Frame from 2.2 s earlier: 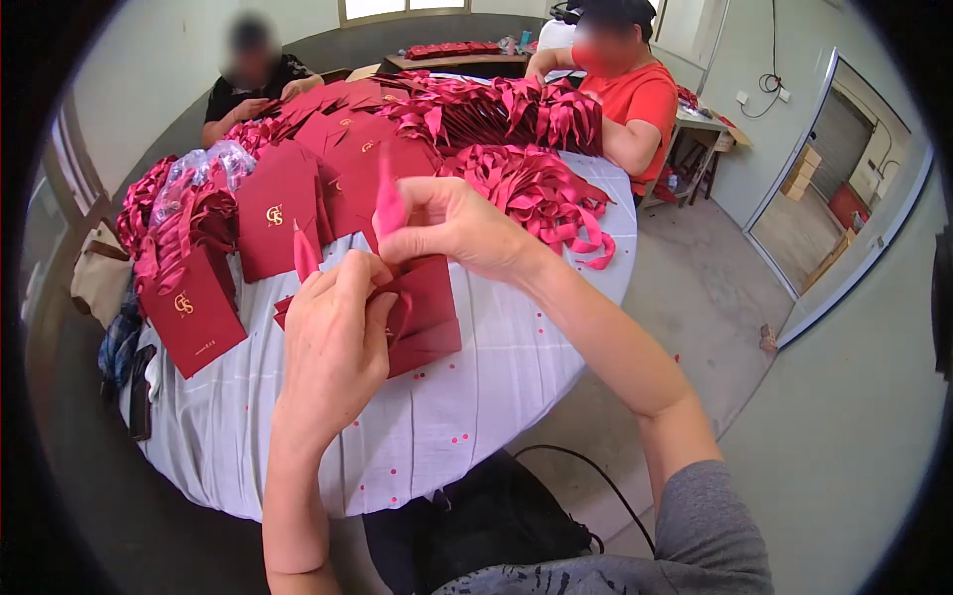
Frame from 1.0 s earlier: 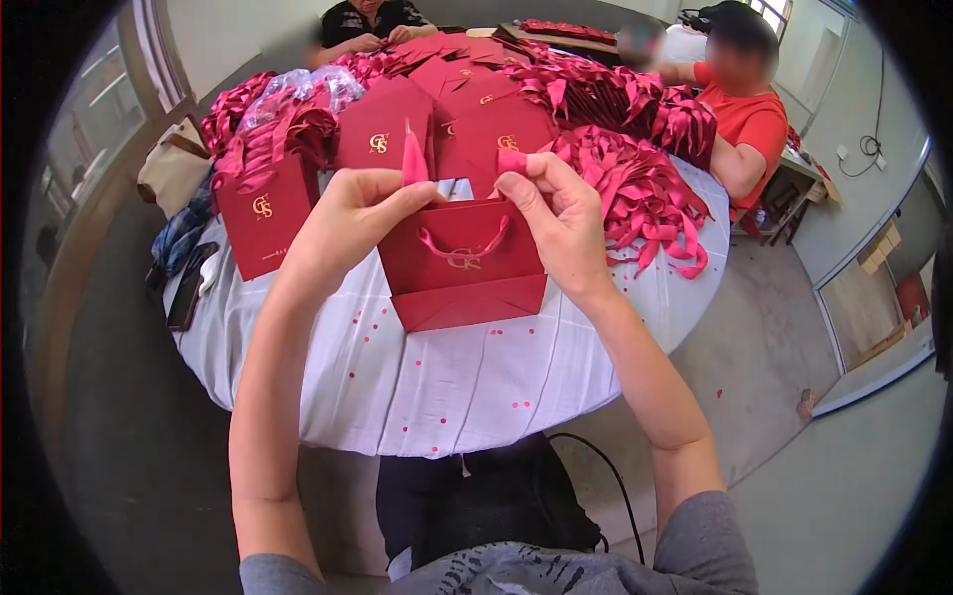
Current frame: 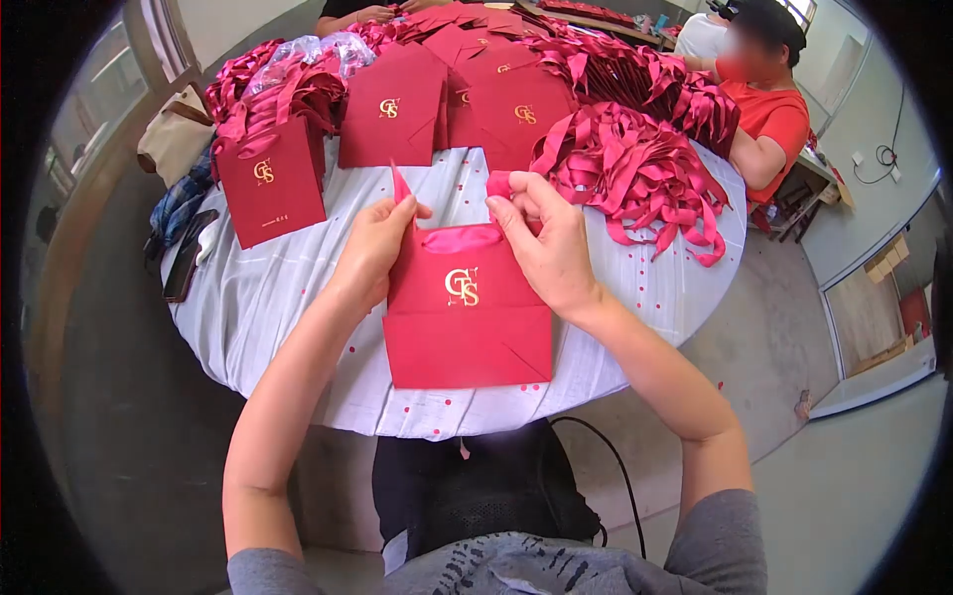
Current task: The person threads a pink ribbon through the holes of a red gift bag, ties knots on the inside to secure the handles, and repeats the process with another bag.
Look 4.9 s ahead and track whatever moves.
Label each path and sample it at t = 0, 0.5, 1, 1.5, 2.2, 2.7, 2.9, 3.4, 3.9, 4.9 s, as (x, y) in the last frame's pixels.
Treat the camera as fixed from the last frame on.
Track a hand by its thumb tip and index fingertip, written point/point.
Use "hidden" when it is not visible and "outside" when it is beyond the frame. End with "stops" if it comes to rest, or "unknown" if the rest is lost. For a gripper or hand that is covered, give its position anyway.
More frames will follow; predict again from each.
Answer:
red gift bag: (468, 303) (488, 336) (480, 335) (486, 336) (495, 343) (434, 281) (437, 290) (485, 229) (474, 223) (475, 162)
pink ribbon: (460, 238) (460, 274) (435, 274) (438, 266) (468, 291) (514, 194) (527, 197) (488, 126) (436, 164) (493, 84)
left hand: (411, 194)/(421, 217) (517, 381)/(513, 295) (519, 388)/(507, 296) (519, 387)/(511, 292) (514, 431)/(520, 332) (395, 367)/(357, 263) (358, 357)/(355, 276) (327, 294)/(272, 197) (408, 211)/(445, 163) (400, 145)/(401, 131)
right hand: (496, 205)/(501, 185) (501, 230)/(514, 201) (453, 227)/(458, 219) (420, 246)/(433, 238) (547, 213)/(548, 210) (516, 269)/(502, 247) (519, 250)/(508, 224) (544, 202)/(533, 157) (523, 195)/(489, 160) (619, 162)/(615, 151)

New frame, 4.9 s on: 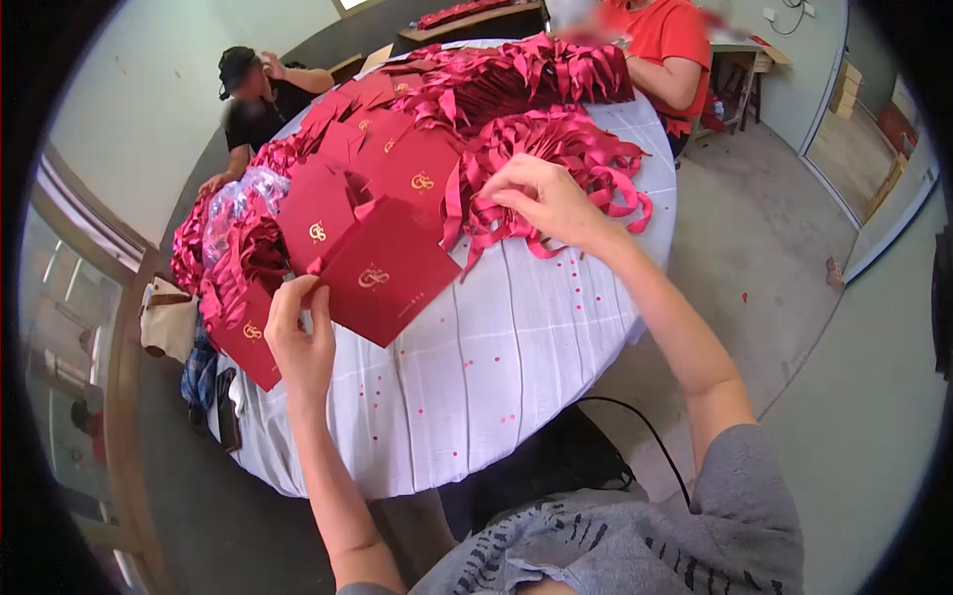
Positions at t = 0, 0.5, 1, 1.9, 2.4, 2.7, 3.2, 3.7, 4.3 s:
red gift bag: (381, 274) (352, 282) (343, 287) (338, 314) (344, 312) (346, 313) (337, 309) (345, 295) (345, 288)
pink ribbon: (357, 213) (304, 235) (293, 267) hidden hidden hidden (301, 279) (308, 274) (309, 271)
pink ribbon: hidden hidden (425, 254) (367, 339) (368, 336) (371, 336) (366, 341) (369, 338) (379, 337)
left hand: (323, 292)/(318, 283) (305, 312)/(295, 307) (303, 311)/(291, 301) (291, 316)/(295, 302) (298, 316)/(303, 301) (303, 316)/(307, 302) (316, 324)/(304, 309) (326, 324)/(316, 307) (327, 328)/(316, 310)
right hand: (495, 203)/(487, 196) (490, 247)/(498, 229) (428, 260)/(426, 252) (325, 311)/(330, 310) (332, 305)/(325, 298) (334, 310)/(332, 302) (337, 313)/(338, 311) (342, 314)/(345, 311) (347, 319)/(353, 311)

